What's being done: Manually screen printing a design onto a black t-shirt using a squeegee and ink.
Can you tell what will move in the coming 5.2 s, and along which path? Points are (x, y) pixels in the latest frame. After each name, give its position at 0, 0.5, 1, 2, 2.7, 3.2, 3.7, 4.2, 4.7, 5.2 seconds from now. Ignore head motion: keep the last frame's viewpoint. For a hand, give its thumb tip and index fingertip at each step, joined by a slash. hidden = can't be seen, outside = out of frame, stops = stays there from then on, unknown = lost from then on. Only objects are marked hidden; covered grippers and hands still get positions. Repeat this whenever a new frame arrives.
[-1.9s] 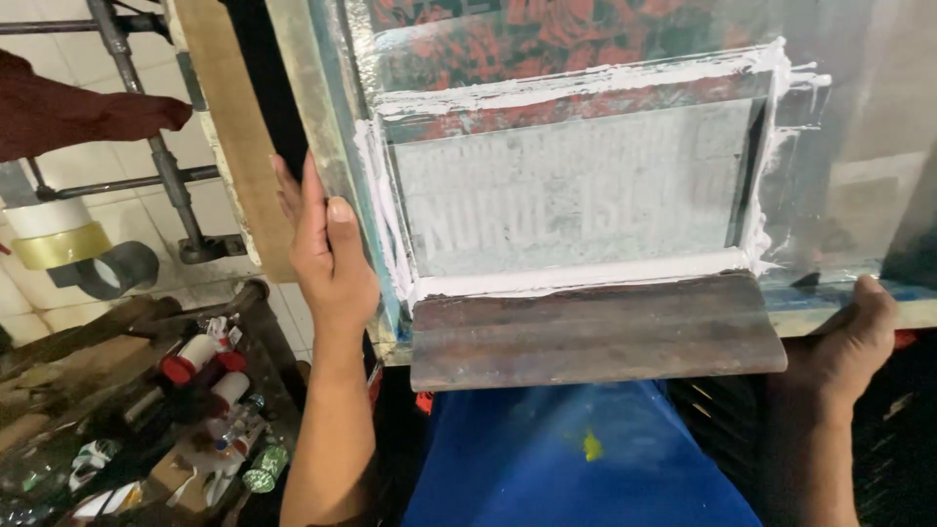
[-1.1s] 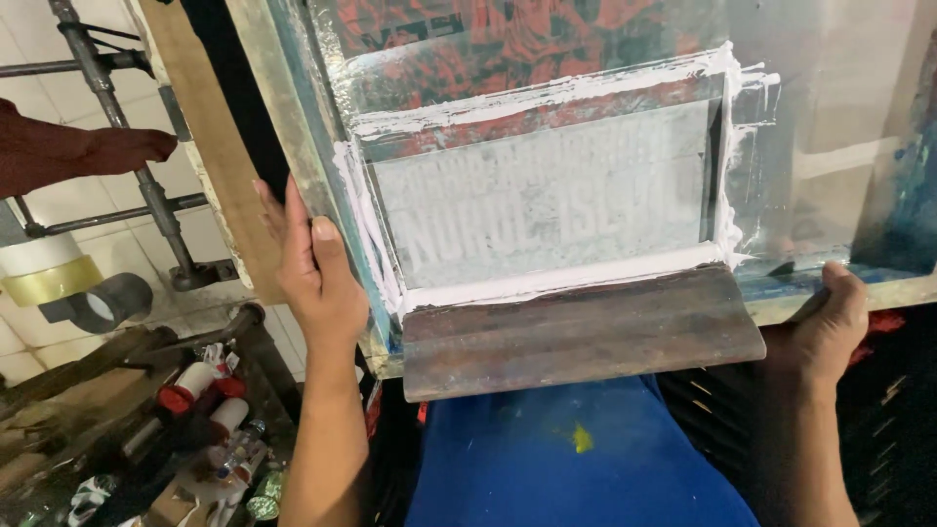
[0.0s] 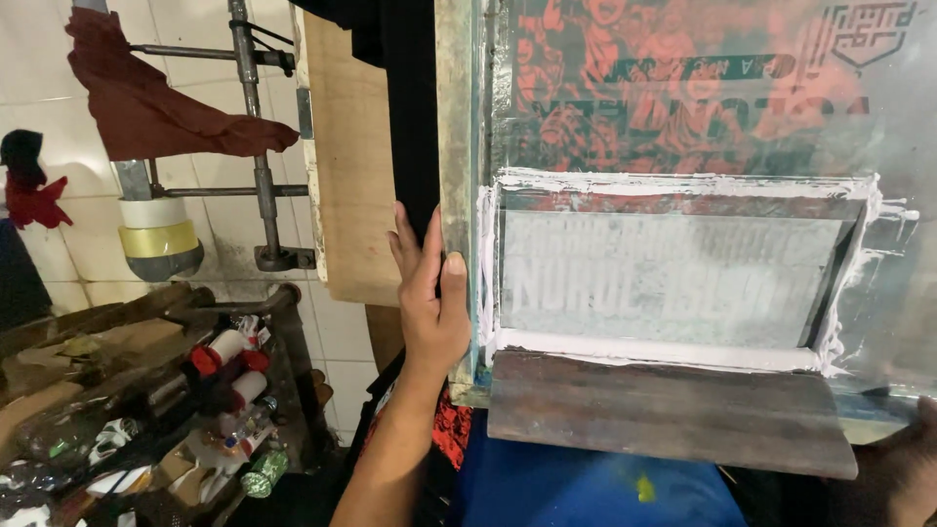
wooden screen printing frame: (703, 198) (698, 204) (698, 199) (735, 207) (736, 248) (677, 267) (665, 268) (670, 239) (663, 229) (642, 246)
wooden squeegee: (666, 413) (666, 413) (666, 413) (666, 413) (653, 399) (668, 313) (679, 374) (684, 250) (684, 281) (659, 379)
left hand: (452, 259)/(433, 210) (456, 261)/(436, 213) (455, 264)/(432, 216) (464, 262)/(431, 216) (443, 254)/(421, 208) (435, 254)/(416, 209) stops

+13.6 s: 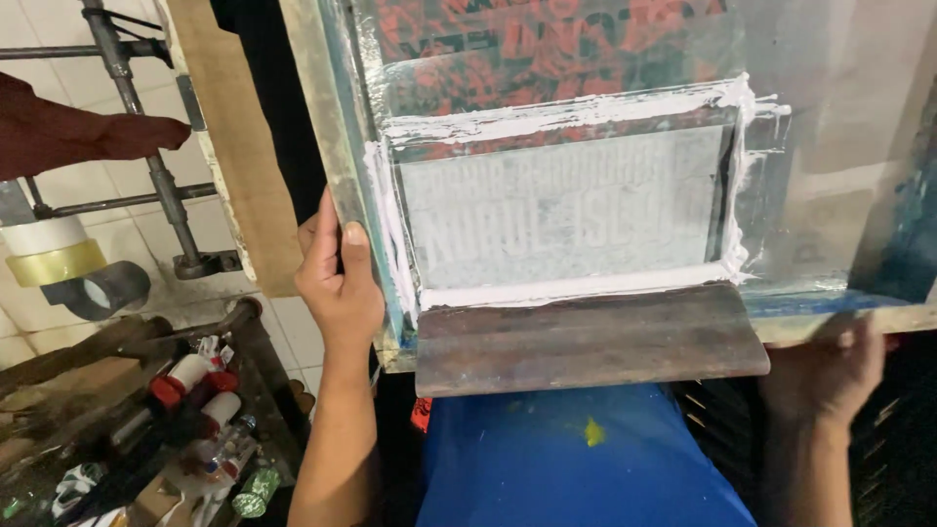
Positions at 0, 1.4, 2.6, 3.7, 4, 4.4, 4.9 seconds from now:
wooden screen printing frame: (630, 154) (611, 167) (597, 154) (614, 177) stops
right hand: (871, 310)/(834, 257) (827, 312)/(812, 296) (845, 313)/(821, 331) (830, 313)/(817, 303) (829, 315)/(821, 296) (830, 315)/(812, 326) (572, 400)/(568, 352)

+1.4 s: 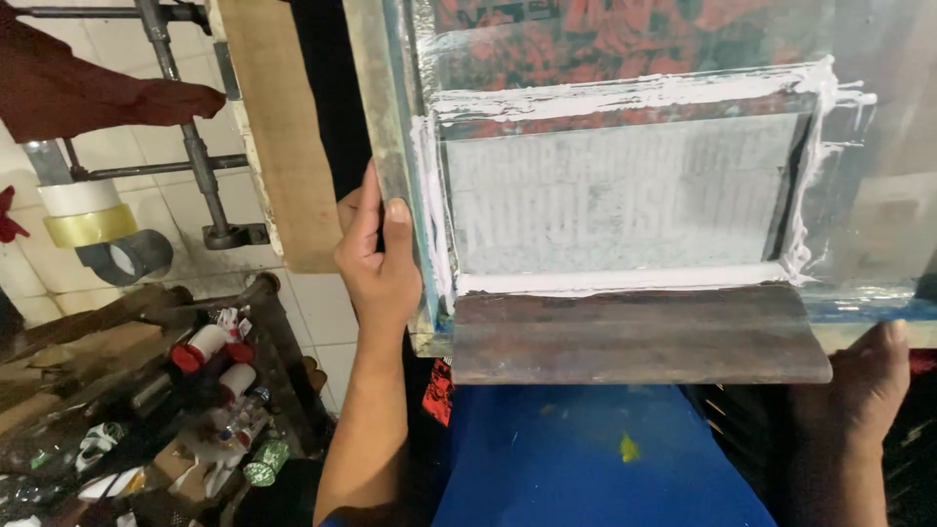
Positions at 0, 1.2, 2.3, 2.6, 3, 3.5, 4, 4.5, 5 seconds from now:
wooden screen printing frame: (666, 154) (650, 139) (670, 165) (679, 165) (678, 165) (681, 166) (637, 170) (632, 150) (630, 133)
wooden squeegee: (637, 337) (637, 337) (637, 337) (637, 337) (637, 337) (625, 338) (664, 292) (653, 110) (657, 174)
right hand: (886, 322)/(866, 304) (901, 325)/(872, 342) (890, 323)/(874, 312) (887, 326)/(879, 304) (890, 325)/(866, 335) (605, 396)/(607, 346) (619, 303)/(617, 285) (598, 124)/(632, 107) (629, 171)/(611, 167)

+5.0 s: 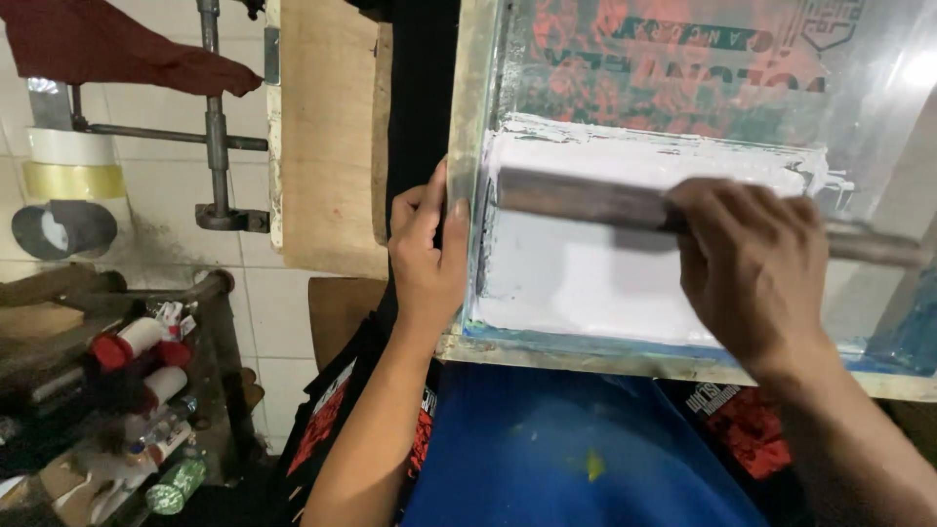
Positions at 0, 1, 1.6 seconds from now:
wooden screen printing frame: (703, 176) (691, 197) (737, 210)
wooden squeegee: (703, 217) (679, 270) (645, 364)
right hand: (686, 209)/(672, 203) (672, 267)/(647, 252) (645, 435)/(682, 349)

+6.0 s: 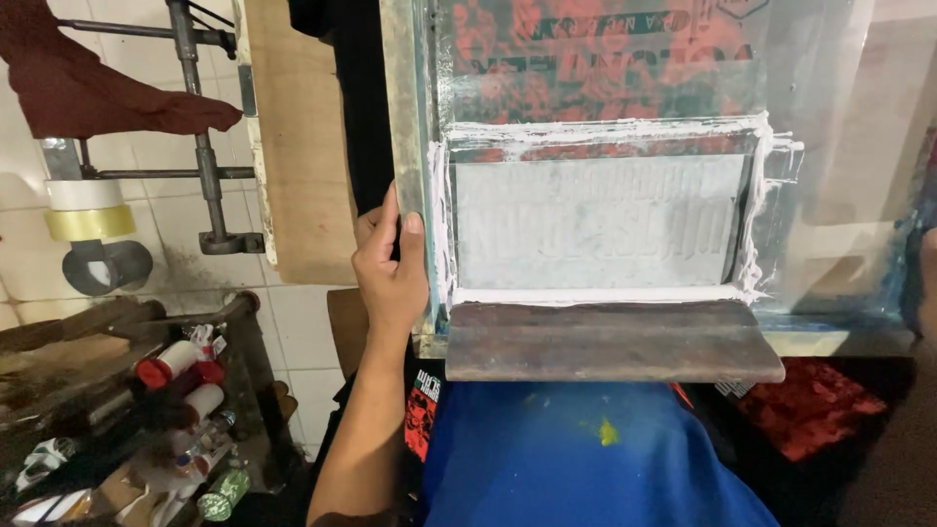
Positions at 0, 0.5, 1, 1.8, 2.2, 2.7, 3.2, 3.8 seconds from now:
wooden screen printing frame: (666, 161) (658, 179) (680, 169) (672, 172) (655, 179) (636, 174) stops

